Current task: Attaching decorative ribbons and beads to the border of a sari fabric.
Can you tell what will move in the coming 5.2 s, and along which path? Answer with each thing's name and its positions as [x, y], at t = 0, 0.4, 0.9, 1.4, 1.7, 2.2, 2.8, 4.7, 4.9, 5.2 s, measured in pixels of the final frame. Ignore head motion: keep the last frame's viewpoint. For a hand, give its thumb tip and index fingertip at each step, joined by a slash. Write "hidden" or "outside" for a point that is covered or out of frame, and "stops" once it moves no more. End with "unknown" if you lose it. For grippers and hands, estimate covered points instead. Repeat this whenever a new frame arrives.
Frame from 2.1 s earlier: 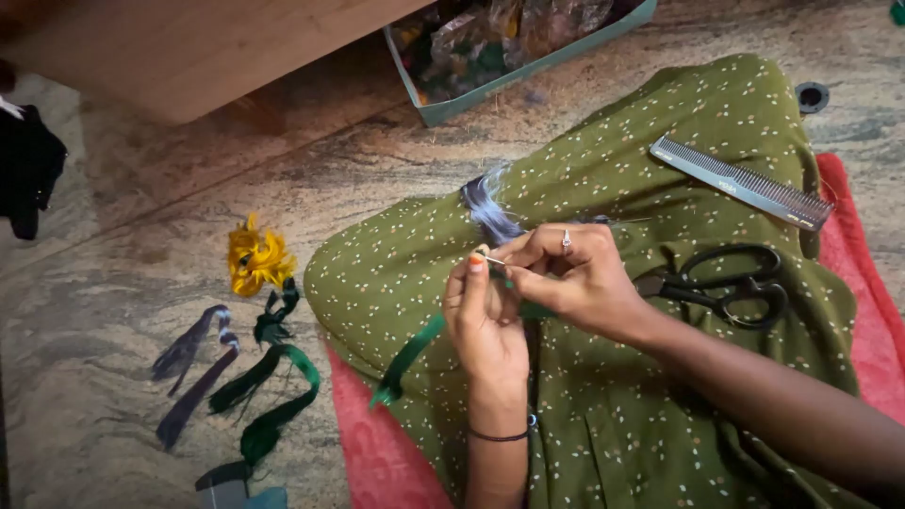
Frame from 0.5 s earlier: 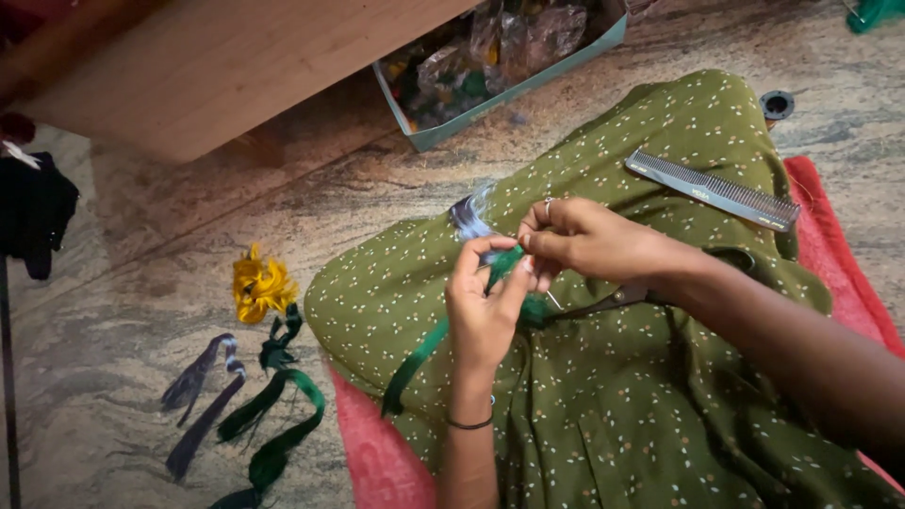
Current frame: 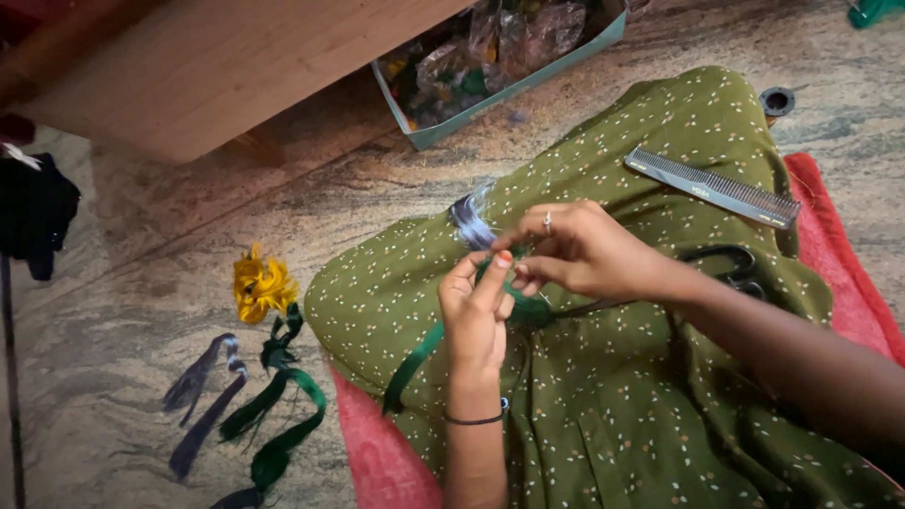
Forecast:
green silk thread bundle: [515, 283] [493, 253] [510, 234] [539, 285] [533, 238] [538, 251] [515, 208] hidden [561, 63] [562, 109]
metal needle: [557, 280] [560, 265] [564, 246] [533, 195] [541, 182] [532, 199] [544, 167] hidden hidden hidden
left hand: [500, 256]/[505, 254] [503, 256]/[492, 238] [526, 231]/[511, 219] [463, 192]/[458, 179] [526, 202]/[521, 196] [520, 191]/[524, 199] [486, 229]/[487, 226] [513, 122]/[507, 104] [473, 56]/[454, 10] [513, 39]/[535, 1]
right hand: [521, 265]/[502, 251] [519, 243]/[515, 242] [534, 212]/[529, 216] [552, 207]/[546, 214] [564, 192]/[565, 188] [547, 210]/[545, 199] [552, 180]/[553, 173] unknown

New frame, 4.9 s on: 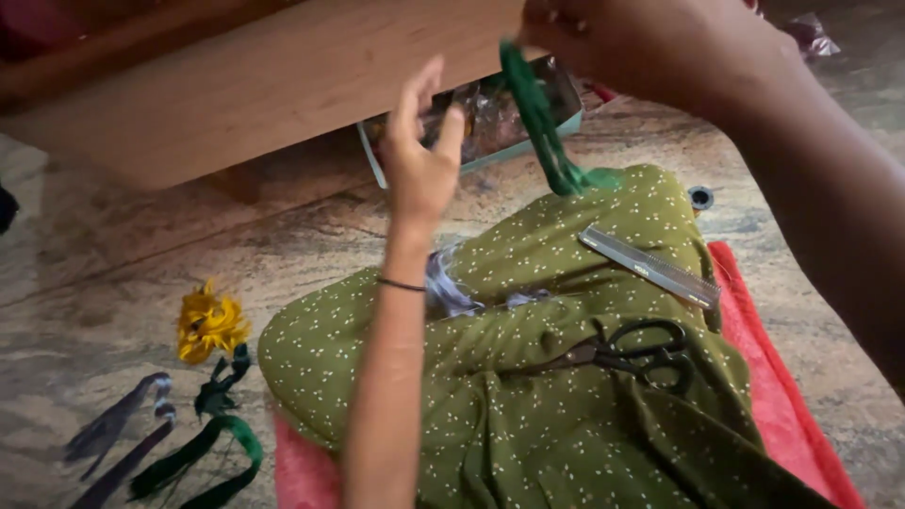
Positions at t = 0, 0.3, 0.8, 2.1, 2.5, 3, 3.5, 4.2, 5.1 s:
green silk thread bundle: [540, 124] [541, 162] [538, 176] [513, 179] [529, 149] [662, 15] [642, 226] [614, 235] [577, 249]
metal needle: hidden hidden [506, 55] [483, 49] outside hidden hidden [520, 255] [501, 285]
dark hair comb: [649, 266] [649, 266] [649, 266] [649, 266] [649, 266] [691, 273] [712, 208] [740, 119] hidden
left hand: [461, 108]/[449, 68] [504, 99]/[524, 73] [490, 87]/[507, 72] [489, 103]/[480, 84] [541, 17]/[547, 2] outside [602, 271]/[610, 271] [523, 271]/[522, 262] [508, 276]/[500, 275]
right hand: [525, 48]/[535, 48] [531, 88]/[526, 75] [517, 32]/[504, 35] [493, 25]/[490, 42] [618, 107]/[612, 90] [643, 282]/[632, 254] [710, 238]/[710, 237] [710, 179]/[713, 175] [665, 214]/[674, 206]

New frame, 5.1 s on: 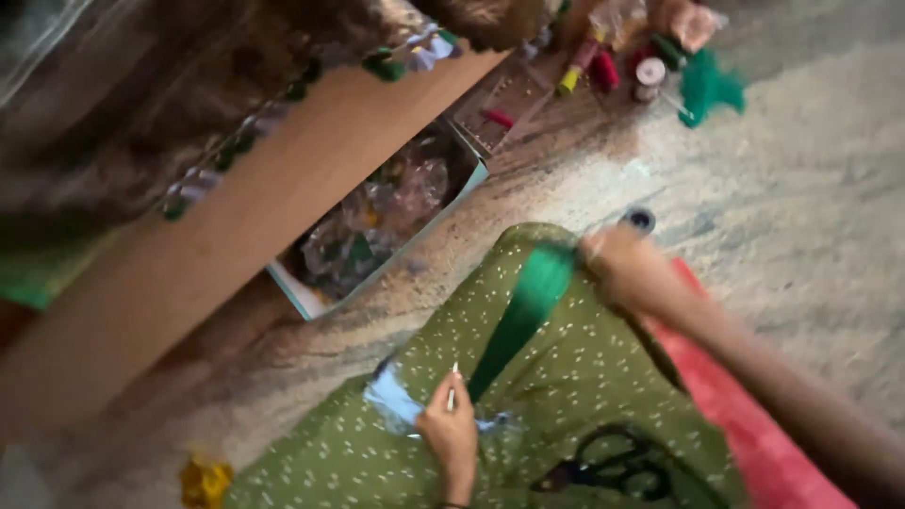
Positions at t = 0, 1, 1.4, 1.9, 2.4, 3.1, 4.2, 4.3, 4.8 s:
green silk thread bundle: [520, 314] [503, 315] [503, 310] [498, 309] [495, 306] [432, 362] [284, 404] [264, 383] [258, 372]
metal needle: [452, 386] [442, 396] [443, 397] [440, 398] [449, 399] [390, 327] [113, 271] [47, 299] [68, 155]
dark hair comb: hidden hidden [585, 183] hidden hidden [518, 411] stops
left hand: [456, 375]/[450, 372] [445, 384]/[442, 374] [446, 388]/[443, 378] [445, 387]/[443, 377] [448, 391]/[445, 381] [383, 351]/[405, 331] [261, 377]/[273, 340] [367, 375]/[365, 326] [373, 294]/[367, 295]
right hand: [585, 269]/[592, 256] [565, 298]/[565, 287] [586, 252]/[590, 249] [562, 286]/[568, 274] [581, 263]/[583, 250] [396, 343]/[395, 318] [135, 300]/[162, 307] [46, 312]/[83, 315] [59, 169]/[96, 177]

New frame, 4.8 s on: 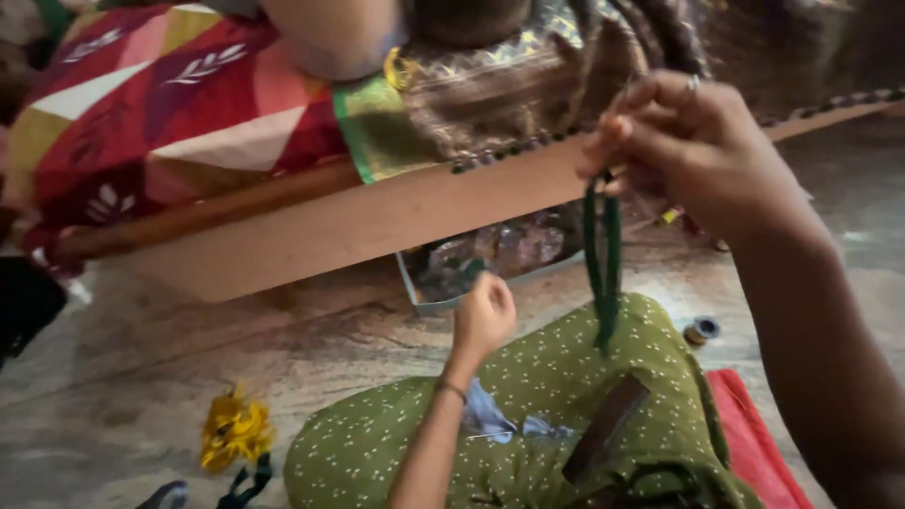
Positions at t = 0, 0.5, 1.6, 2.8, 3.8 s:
green silk thread bundle: [604, 262] [516, 260] [484, 253] [484, 253] [452, 209]
metal needle: [619, 120] [488, 229] hidden hidden hidden
left hand: [511, 292]/[504, 291] [442, 191]/[443, 188] [450, 194]/[457, 193] [451, 193]/[456, 191] [462, 185]/[456, 168]
right hand: [616, 123]/[607, 133] [497, 242]/[493, 235] [474, 212]/[476, 211] [474, 213]/[476, 211] [469, 160]/[468, 153]

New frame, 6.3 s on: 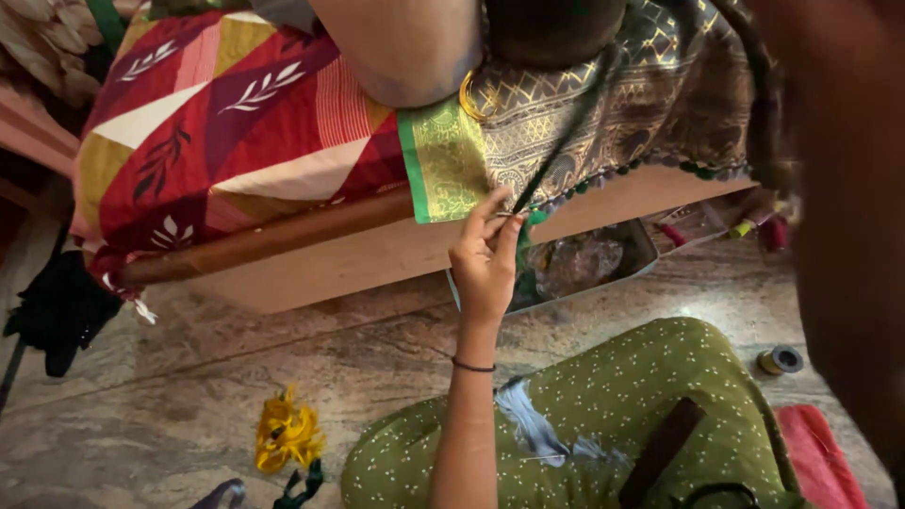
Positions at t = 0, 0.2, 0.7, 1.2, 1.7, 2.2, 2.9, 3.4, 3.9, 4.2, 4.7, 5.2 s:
green silk thread bundle: [554, 148] [584, 305] [517, 295] [519, 260] [522, 264] [512, 248] [515, 253] [525, 267] [517, 261] [509, 259] [524, 263] [521, 266]
dark hair comb: [660, 450] [660, 450] [660, 450] [660, 450] [663, 431] [580, 278] [538, 209] [538, 231] [551, 215] [532, 230] [601, 350] [658, 449]
left hand: [518, 219]/[510, 194] [511, 222]/[492, 210] [497, 228]/[479, 240] [502, 215]/[510, 214] [505, 204]/[514, 214] [499, 202]/[513, 208] [507, 204]/[514, 207] [503, 205]/[513, 207] [507, 210]/[515, 209] [502, 213]/[511, 216] [512, 214]/[527, 219] [516, 224]/[527, 225]
right hand: outside/[904, 335] [745, 446]/[748, 463] [530, 265]/[527, 284] [511, 232]/[504, 239] [641, 457]/[642, 440] [614, 299]/[593, 283] [575, 223]/[548, 207] [574, 228]/[549, 217] [565, 215]/[554, 215] [554, 225]/[537, 226] [616, 311]/[610, 304] [532, 215]/[529, 224]

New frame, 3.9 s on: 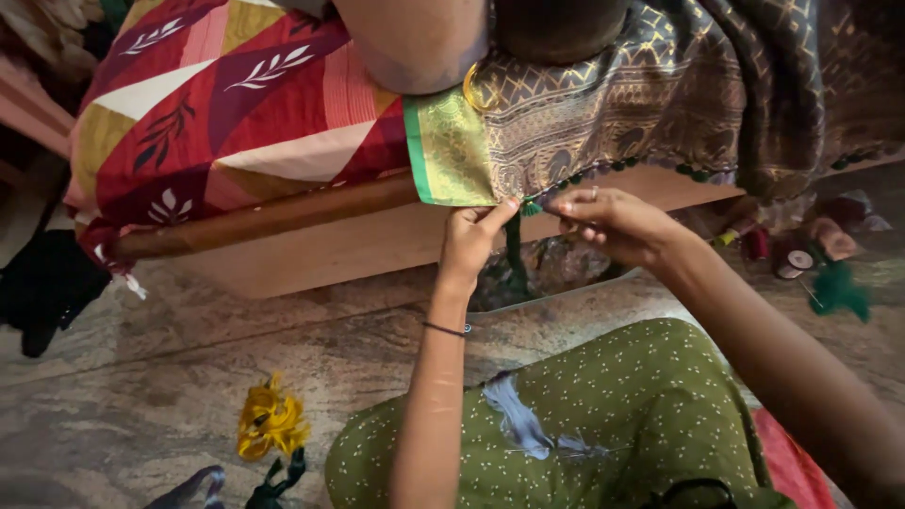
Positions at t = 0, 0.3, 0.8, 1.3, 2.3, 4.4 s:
green silk thread bundle: [516, 254] [508, 252] [523, 256] [520, 260] [533, 262] [527, 239]
dark hair comb: [559, 209] [539, 223] [596, 346] [644, 449] hidden hidden
left hand: [511, 202]/[519, 202] [505, 204]/[514, 209] [516, 206]/[530, 213] [519, 217]/[529, 218] [529, 204]/[532, 208] [521, 189]/[518, 187]
right hand: [568, 212]/[557, 211] [556, 221]/[539, 220] [610, 312]/[604, 304] [535, 209]/[532, 218] [554, 226]/[554, 204] unknown

